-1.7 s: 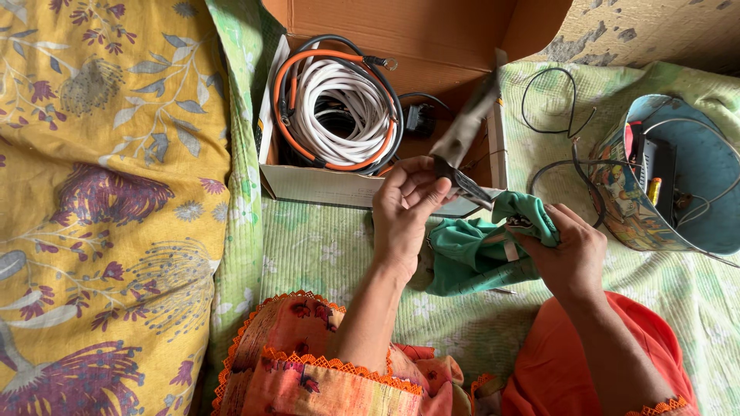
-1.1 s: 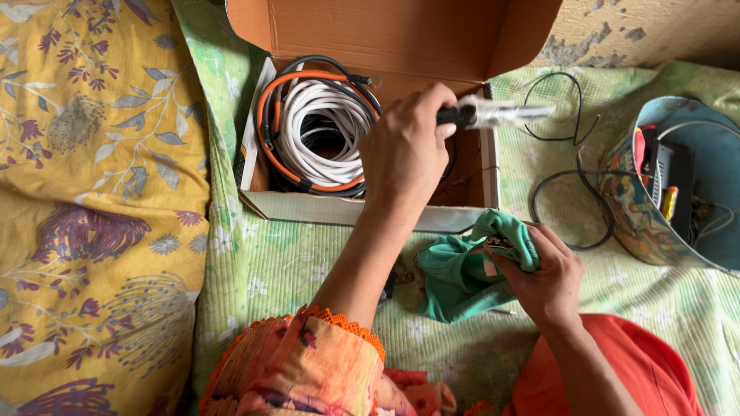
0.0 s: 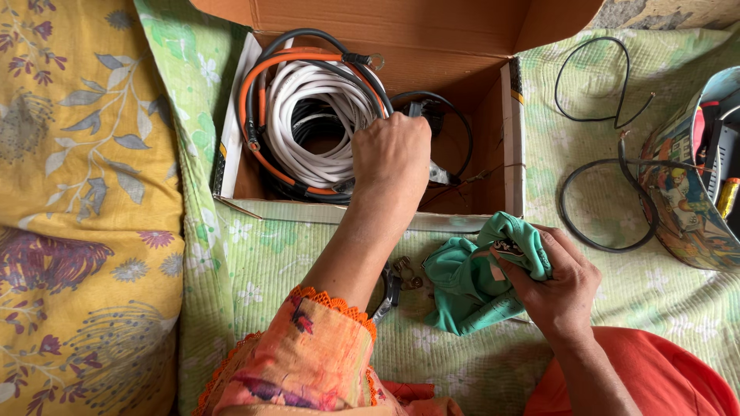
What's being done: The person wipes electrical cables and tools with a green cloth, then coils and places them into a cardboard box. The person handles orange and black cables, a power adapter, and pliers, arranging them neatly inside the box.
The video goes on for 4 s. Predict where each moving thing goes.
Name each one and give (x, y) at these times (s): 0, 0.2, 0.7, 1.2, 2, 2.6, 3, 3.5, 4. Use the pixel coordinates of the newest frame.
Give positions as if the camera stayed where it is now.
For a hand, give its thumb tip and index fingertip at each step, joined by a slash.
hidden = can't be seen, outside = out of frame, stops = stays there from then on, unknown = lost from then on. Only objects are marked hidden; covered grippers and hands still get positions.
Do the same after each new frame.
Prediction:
green cloth: (480, 275) (479, 276) (482, 277) (486, 292) (481, 321) (525, 324) (594, 253) (429, 279) (449, 257)
black and silver pliers: (387, 295) (387, 295) (387, 295) (383, 282) (376, 264) (467, 262) (500, 195) (440, 133) hidden
left hand: (403, 145)/(407, 157) (403, 153)/(406, 164) (407, 177)/(407, 191) (440, 216)/(455, 197) (398, 297)/(396, 274) (463, 256)/(460, 201) (477, 223)/(480, 151) (413, 202)/(413, 143) (460, 250)/(478, 204)
right hand: (498, 255)/(513, 227) (496, 254)/(513, 226) (494, 257)/(512, 228) (497, 270)/(515, 244) (489, 306)/(507, 282) (531, 299)/(557, 281) (637, 219)/outside (442, 280)/(440, 202) (434, 244)/(465, 183)

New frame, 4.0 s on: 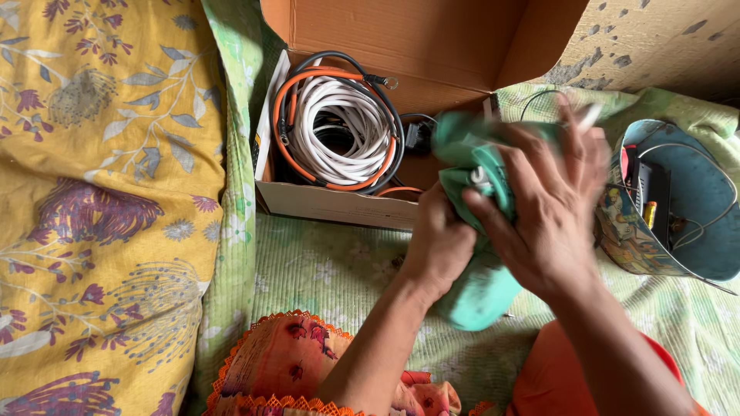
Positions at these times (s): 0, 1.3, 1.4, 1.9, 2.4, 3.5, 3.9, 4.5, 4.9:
green cloth: (480, 208) (512, 191) (516, 197) (516, 198) (483, 243) (536, 233) (531, 207) (477, 250) (480, 253)
black and silver pliers: hidden hidden (503, 278) (482, 176) (477, 152) (464, 179) (478, 170) (466, 154) (442, 160)
left hand: (476, 217)/(491, 180) (481, 195)/(490, 167) (493, 204)/(495, 173) (468, 194)/(466, 168) (462, 188)/(457, 160) (467, 196)/(466, 164) (471, 195)/(461, 166) (458, 184)/(450, 153) (437, 173)/(431, 148)
right hand: (469, 198)/(492, 153) (506, 163)/(536, 141) (505, 159)/(533, 147) (549, 158)/(545, 144) (487, 235)/(499, 199) (576, 174)/(567, 182) (559, 165)/(555, 155) (512, 229)/(514, 192) (530, 212)/(549, 187)

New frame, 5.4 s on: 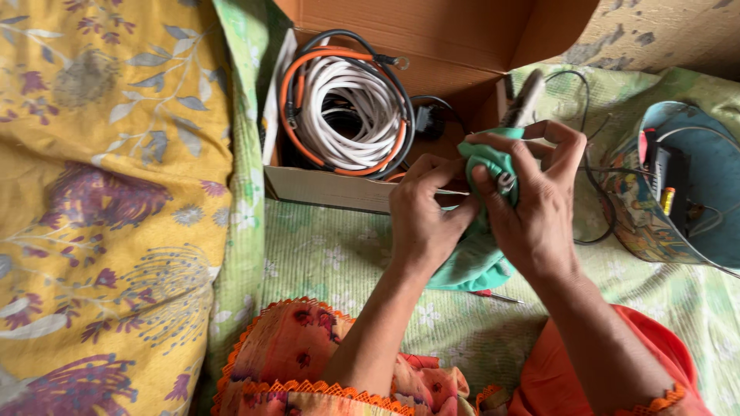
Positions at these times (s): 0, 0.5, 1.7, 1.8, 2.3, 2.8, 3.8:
green cloth: (476, 225) (515, 207) (476, 245) (478, 245) (475, 228) (468, 215) (478, 222)
black and silver pliers: (517, 113) (507, 166) (481, 113) (494, 103) (493, 90) (470, 110) (453, 155)
left hand: (480, 190)/(475, 163) (498, 197)/(495, 165) (453, 153)/(449, 114) (448, 140)/(450, 98) (447, 79)/(468, 66) (435, 103)/(434, 103) (435, 179)/(433, 178)
right hand: (472, 166)/(479, 135) (555, 87)/(561, 76) (525, 212)/(525, 172) (521, 211)/(521, 170) (517, 206)/(514, 163) (515, 222)/(501, 177) (521, 205)/(508, 163)

